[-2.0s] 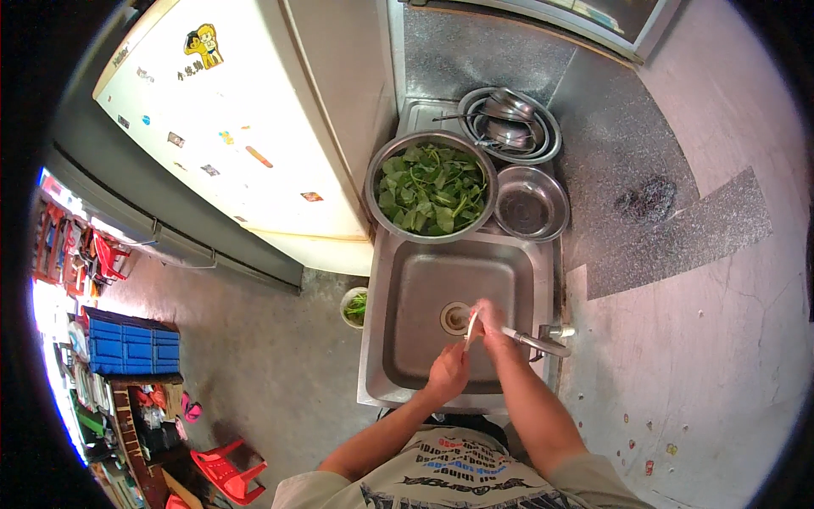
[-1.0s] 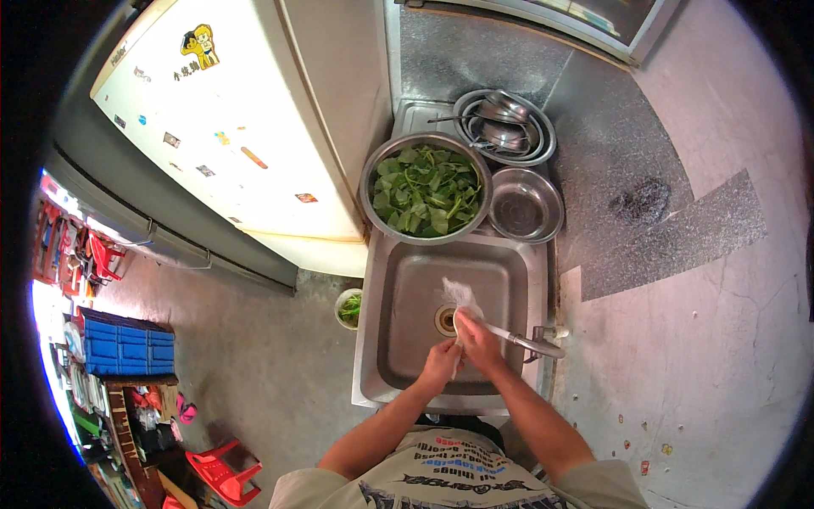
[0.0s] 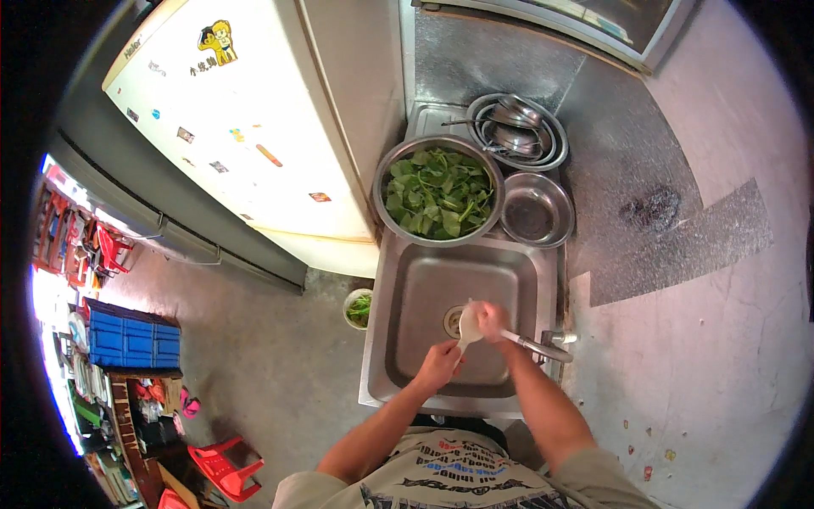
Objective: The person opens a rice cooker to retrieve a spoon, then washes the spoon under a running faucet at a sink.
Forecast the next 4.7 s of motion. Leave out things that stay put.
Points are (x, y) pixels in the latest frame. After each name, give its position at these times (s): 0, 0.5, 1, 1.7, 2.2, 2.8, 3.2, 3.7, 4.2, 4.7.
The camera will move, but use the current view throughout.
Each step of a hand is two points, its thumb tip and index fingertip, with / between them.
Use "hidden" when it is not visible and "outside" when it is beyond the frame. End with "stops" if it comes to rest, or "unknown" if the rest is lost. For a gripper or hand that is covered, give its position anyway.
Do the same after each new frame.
white plastic rice spoon: (468, 330) (465, 321) (467, 327) (460, 324) (467, 330) (456, 317) (459, 314) (462, 322) (464, 321) (467, 342)
left hand: (459, 349)/(465, 356) (454, 346)/(459, 349) (459, 345)/(467, 349) (453, 342)/(460, 348) (459, 348)/(466, 351) (452, 333)/(462, 333) (467, 327)/(470, 328) (462, 340)/(467, 341) (464, 354)/(469, 351) (462, 366)/(467, 363)
right hand: (471, 309)/(475, 309) (470, 324)/(467, 320) (493, 309)/(482, 315) (490, 317)/(484, 317) (492, 307)/(478, 305) (494, 317)/(483, 316) (491, 327)/(478, 328) (487, 314)/(478, 316) (453, 326)/(468, 302) (469, 314)/(464, 320)

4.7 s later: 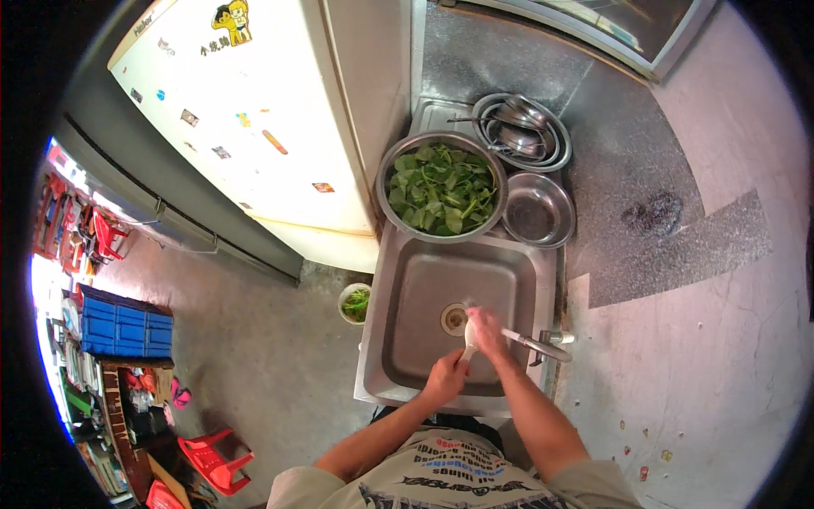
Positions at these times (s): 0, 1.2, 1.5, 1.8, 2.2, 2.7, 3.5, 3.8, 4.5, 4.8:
white plastic rice spoon: (469, 338) (472, 332) (483, 331) (471, 333) (474, 335) (476, 322) (463, 322) (461, 322) (458, 314) (448, 311)
left hand: (464, 363)/(469, 359) (472, 349)/(478, 355) (474, 355)/(478, 357) (470, 352)/(476, 355) (468, 352)/(471, 357) (473, 345)/(481, 346) (454, 335)/(464, 336) (456, 338)/(464, 336) (456, 328)/(466, 321) (454, 322)/(461, 322)
right hand: (473, 311)/(467, 316) (473, 322)/(476, 309) (491, 302)/(485, 311) (474, 322)/(473, 307) (474, 312)/(467, 316) (495, 312)/(488, 306) (496, 312)/(479, 316) (501, 305)/(485, 304) (493, 320)/(475, 323) (489, 327)/(471, 334)

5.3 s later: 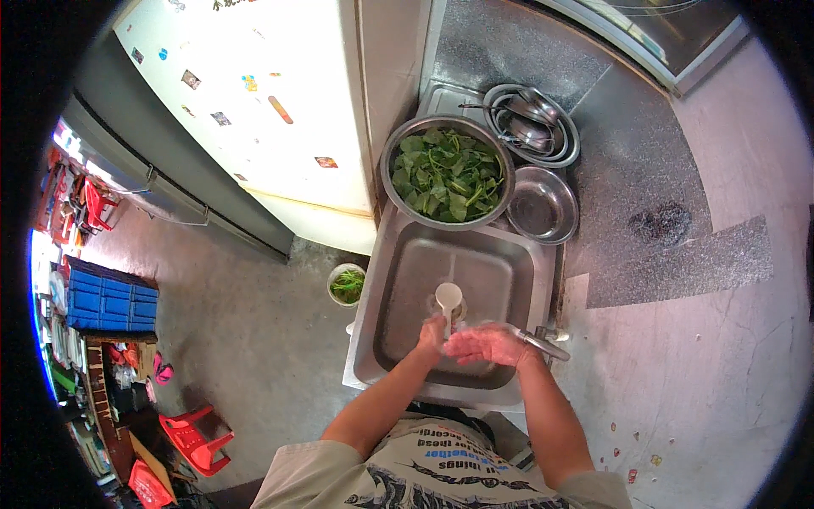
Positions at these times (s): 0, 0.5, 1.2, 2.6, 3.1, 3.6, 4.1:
white plastic rice spoon: (448, 303) (457, 305) (462, 318) (458, 317) (454, 319) (448, 314) (470, 333)
left hand: (443, 317)/(449, 319) (451, 326)/(458, 322) (450, 341)/(459, 336) (444, 339)/(452, 334) (445, 339)/(453, 333) (446, 340)/(445, 333) (466, 352)/(467, 340)
right hand: (476, 322)/(454, 334) (492, 306)/(471, 306) (461, 312)/(464, 287) (496, 296)/(494, 298) (498, 296)/(470, 300) (493, 296)/(470, 298) (460, 304)/(463, 304)

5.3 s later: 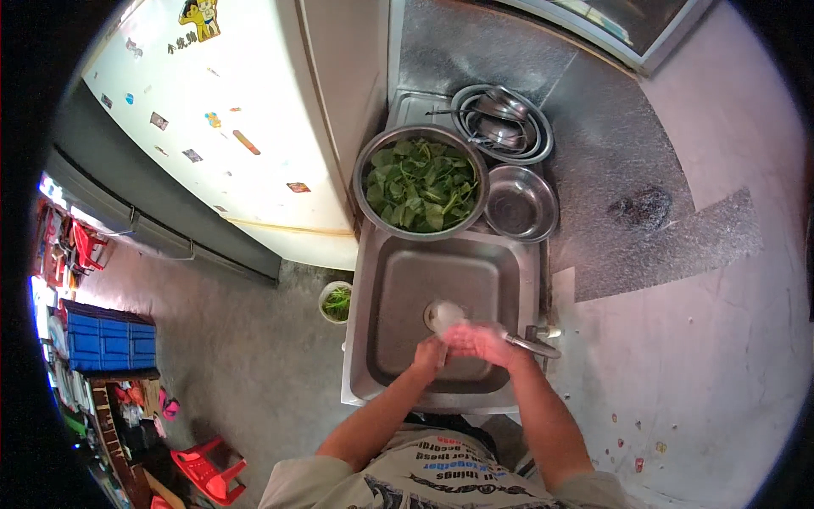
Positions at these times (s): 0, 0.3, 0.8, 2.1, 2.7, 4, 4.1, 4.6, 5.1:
white plastic rice spoon: (444, 321) (461, 317) (456, 304) (544, 151) hidden (538, 144) (538, 144) hidden hidden
left hand: (446, 340)/(451, 342) (450, 332)/(460, 333) (464, 328)/(465, 322) (507, 188)/(506, 174) (508, 159)/(497, 149) (477, 336)/(478, 337) (458, 333)/(459, 333) (410, 336)/(415, 318) (494, 461)/(511, 444)
right hand: (478, 315)/(463, 318) (497, 308)/(486, 305) (483, 318)/(468, 319) (485, 363)/(478, 361) (489, 381)/(482, 377) (532, 370)/(533, 365) (518, 357)/(516, 352) (458, 375)/(458, 370) (456, 504)/(456, 501)

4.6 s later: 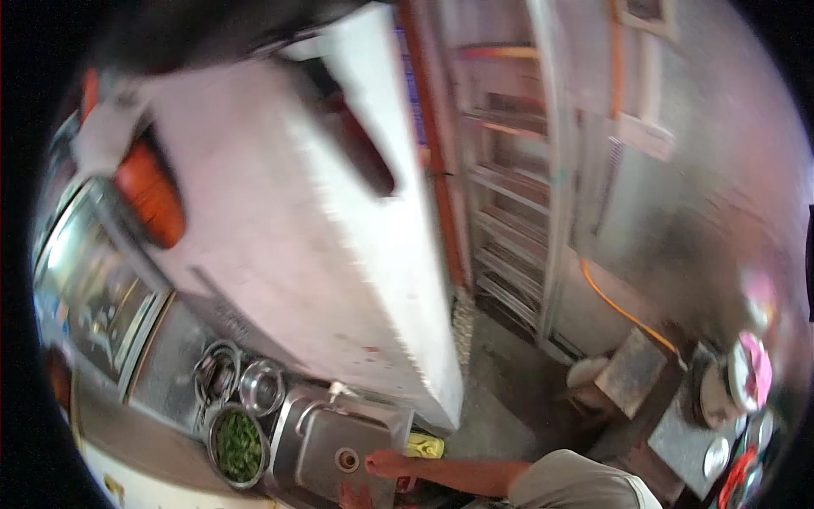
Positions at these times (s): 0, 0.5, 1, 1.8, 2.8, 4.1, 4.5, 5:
left hand: (368, 490)/(355, 483) (455, 446)/(443, 430) (520, 489)/(517, 478) outside unknown
right hand: (369, 468)/(370, 467) (555, 456)/(554, 455) unknown

